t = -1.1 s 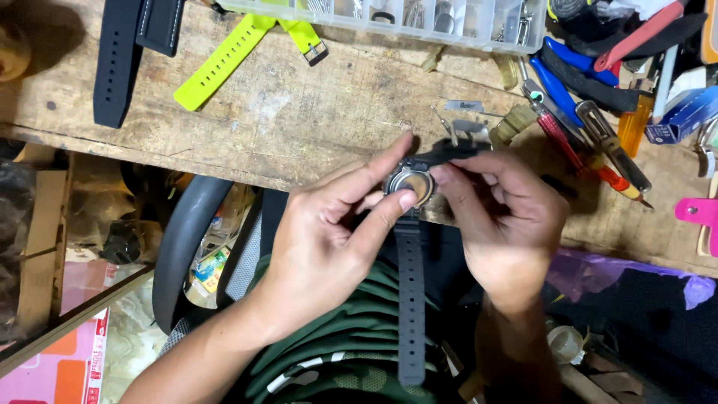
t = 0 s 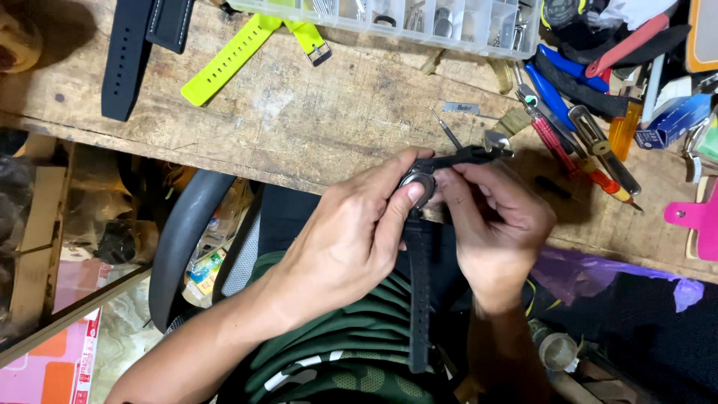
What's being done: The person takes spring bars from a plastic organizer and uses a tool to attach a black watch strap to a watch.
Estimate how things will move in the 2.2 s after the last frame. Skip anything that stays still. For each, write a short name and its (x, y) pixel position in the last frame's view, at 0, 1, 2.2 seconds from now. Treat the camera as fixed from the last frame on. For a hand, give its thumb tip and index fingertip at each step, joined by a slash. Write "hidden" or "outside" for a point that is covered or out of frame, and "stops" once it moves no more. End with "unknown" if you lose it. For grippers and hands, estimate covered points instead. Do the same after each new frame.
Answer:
wristwatch with black strap: (417, 190) (411, 188) (441, 182)
left hand: (418, 189)/(432, 152) (414, 187)/(429, 153) (416, 167)/(438, 237)
right hand: (447, 169)/(449, 175) (437, 166)/(436, 168) (472, 199)/(480, 169)

